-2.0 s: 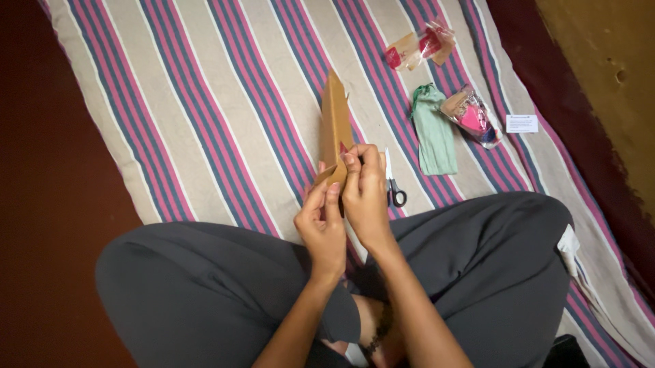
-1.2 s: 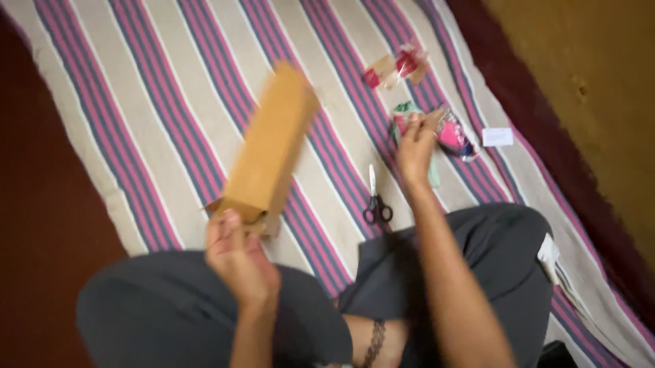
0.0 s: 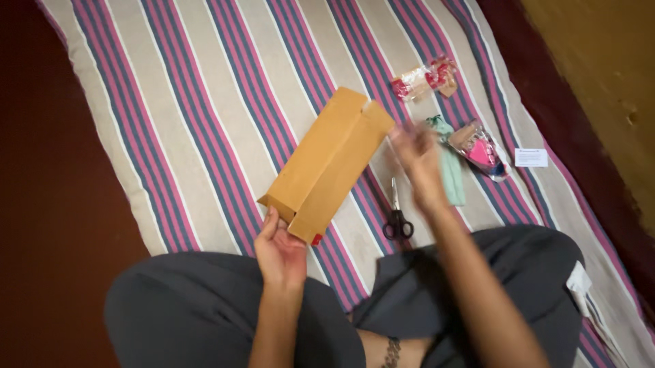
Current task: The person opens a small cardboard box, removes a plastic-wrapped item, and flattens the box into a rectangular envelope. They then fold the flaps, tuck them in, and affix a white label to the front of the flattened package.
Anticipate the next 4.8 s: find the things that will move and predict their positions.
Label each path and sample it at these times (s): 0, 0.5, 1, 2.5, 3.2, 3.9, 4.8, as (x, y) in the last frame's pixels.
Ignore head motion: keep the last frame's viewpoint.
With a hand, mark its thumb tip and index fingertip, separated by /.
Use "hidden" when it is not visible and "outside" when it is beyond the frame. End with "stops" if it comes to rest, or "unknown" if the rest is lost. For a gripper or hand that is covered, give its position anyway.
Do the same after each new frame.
brown cardboard box: (327, 166) (355, 181) (363, 188) (328, 192) (331, 186) (337, 187) (338, 183)
mint green drawstring pouch: (448, 164) (448, 164) (448, 164) (448, 164) (448, 164) (428, 149) (370, 94)
plastic packet with pink item: (479, 151) (479, 151) (479, 151) (479, 151) (479, 151) (479, 151) (420, 174)
left hand: (271, 212)/(279, 194) (303, 212)/(281, 205) (330, 206)/(337, 186) (311, 196)/(286, 178) (316, 194)/(287, 176) (306, 196)/(283, 178) (307, 192)/(283, 174)
right hand: (398, 138)/(409, 125) (350, 194)/(345, 183) (361, 195)/(360, 179) (339, 192)/(366, 159) (326, 189)/(328, 159) (418, 168)/(452, 151) (408, 178)/(422, 128)

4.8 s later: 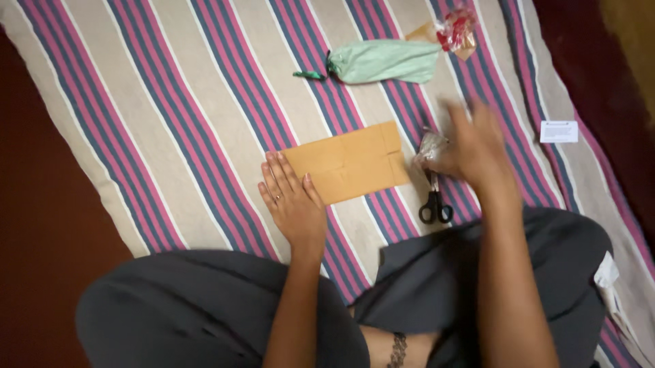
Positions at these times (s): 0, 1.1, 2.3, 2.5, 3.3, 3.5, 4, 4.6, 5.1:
brown cardboard box: (341, 166) (348, 174) (340, 176) (340, 174) (339, 179) (339, 178) (370, 183) (381, 182) (384, 182)
plastic packet with pink item: (434, 151) (392, 23) (392, 23) (392, 23) (392, 23) (392, 23) (392, 23) hidden hidden
left hand: (305, 174)/(278, 154) (314, 180)/(284, 157) (325, 176)/(310, 148) (325, 176)/(310, 147) (240, 181)/(232, 168) (286, 194)/(278, 193) (323, 209)/(318, 193) (366, 234)/(353, 206) (371, 236)/(363, 213)
right hand: (421, 158)/(441, 99) (386, 61)/(426, 18) (369, 162)/(376, 150) (367, 155)/(373, 154) (448, 159)/(464, 149) (380, 184)/(381, 178) (319, 208)/(327, 188) (373, 213)/(368, 203) (381, 209)/(374, 209)

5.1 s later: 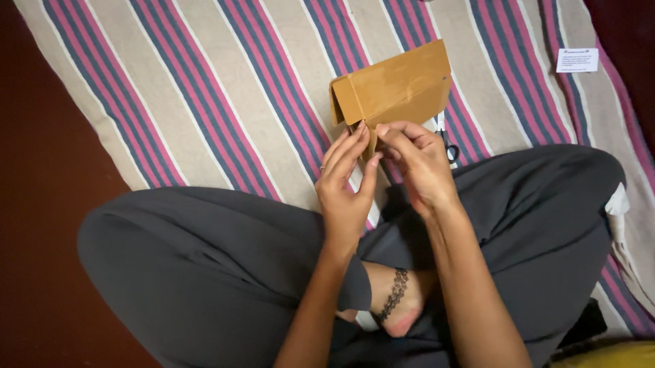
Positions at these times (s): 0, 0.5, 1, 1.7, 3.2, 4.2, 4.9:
brown cardboard box: (392, 94) (398, 101) (396, 105) (365, 84) (335, 88) (245, 81) (310, 82)
red and clear tape scrap: hidden hidden hidden (344, 149) (351, 156) hidden outside
left hand: (375, 157)/(367, 132) (356, 149)/(355, 142) (354, 151)/(351, 147) (323, 151)/(329, 150) (296, 150)/(305, 147) (231, 164)/(241, 153) (232, 130)/(257, 121)
right hand: (386, 130)/(379, 131) (369, 145)/(365, 143) (366, 149)/(362, 149) (352, 149)/(348, 153) (367, 157)/(360, 162) (508, 94)/(500, 99) outside

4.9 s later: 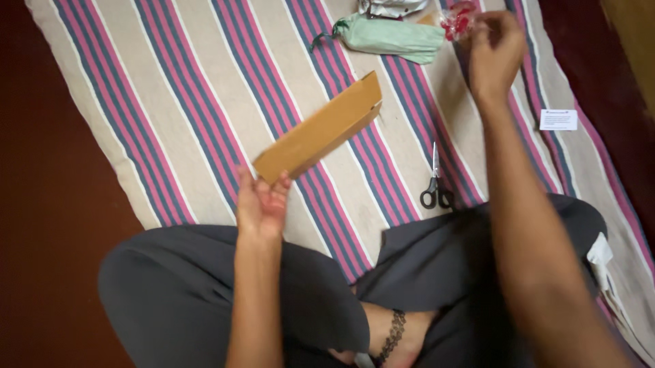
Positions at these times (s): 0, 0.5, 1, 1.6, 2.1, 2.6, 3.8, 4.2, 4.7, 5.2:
brown cardboard box: (318, 129) (332, 138) (335, 130) (332, 147) (338, 190) (353, 206) (357, 228) (370, 232) (374, 221) (381, 216)
red tape scrap with brown backing: hidden (291, 186) hidden hidden hidden (339, 174) (358, 159) (369, 167) hidden hidden
left hand: (246, 168)/(268, 160) (294, 144)/(271, 135) (326, 152)/(316, 125) (337, 163)/(310, 140) (353, 186)/(323, 159) (344, 202)/(339, 173) (366, 169)/(367, 153) (372, 183)/(369, 143) (377, 190)/(377, 147) (389, 176)/(389, 142)
right hand: (482, 24)/(481, 17) (343, 134)/(342, 100) (324, 152)/(327, 113) (369, 151)/(369, 138) (347, 198)/(349, 175) (358, 178)/(368, 149) (396, 162)/(397, 153) (378, 177)/(382, 160) (389, 168)/(386, 161) (404, 167)/(396, 162)

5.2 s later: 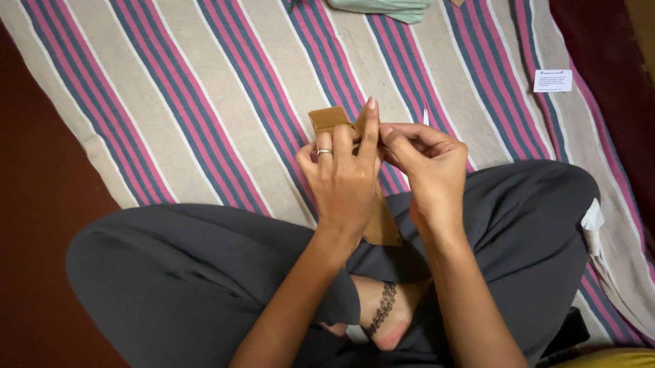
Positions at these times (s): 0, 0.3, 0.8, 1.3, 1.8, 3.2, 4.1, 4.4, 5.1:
brown cardboard box: (366, 184) (366, 184) (365, 184) (351, 191) (347, 195) (331, 191) (328, 199) (332, 201) (312, 92)
red tape scrap with brown backing: hidden hidden hidden hidden (346, 145) (366, 147) (410, 113) hidden hidden
left hand: (374, 141)/(372, 102) (373, 140)/(373, 103) (369, 141)/(373, 104) (349, 135)/(358, 128) (333, 135)/(328, 139) (295, 124)/(303, 131) (329, 142)/(321, 139) (336, 148)/(322, 145) (266, 126)/(257, 118)
right hand: (390, 130)/(381, 125) (389, 130)/(384, 127) (385, 130)/(384, 130) (359, 142)/(360, 144) (343, 148)/(349, 147) (371, 138)/(372, 147) (424, 110)/(424, 111) outside (388, 77)/(391, 49)

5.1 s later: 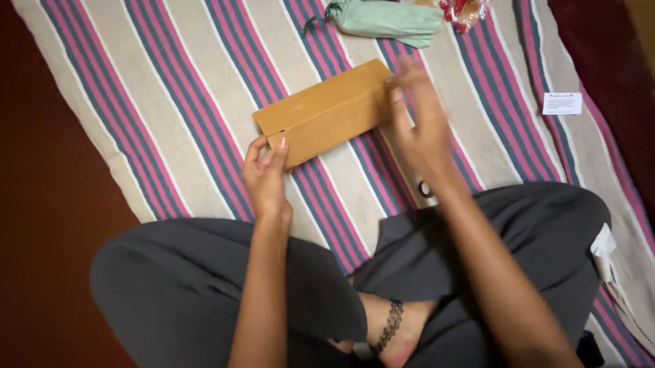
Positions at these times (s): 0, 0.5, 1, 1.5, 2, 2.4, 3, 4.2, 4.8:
brown cardboard box: (325, 113) (335, 117) (331, 118) (342, 149) (344, 159) (341, 137) (338, 141) (340, 134) (354, 145)
left hand: (282, 144)/(273, 137) (329, 151)/(312, 118) (332, 152)/(314, 116) (322, 162)/(326, 133) (322, 171)/(338, 152) (338, 127)/(321, 101) (335, 145)/(315, 118) (299, 134)/(276, 109) (449, 188)/(453, 171)
right hand: (397, 102)/(399, 76) (328, 149)/(329, 111) (333, 152)/(329, 113) (357, 174)/(355, 135) (332, 154)/(337, 115) (340, 126)/(351, 93) (336, 129)/(344, 94) (371, 110)/(392, 76) (591, 287)/(619, 269)

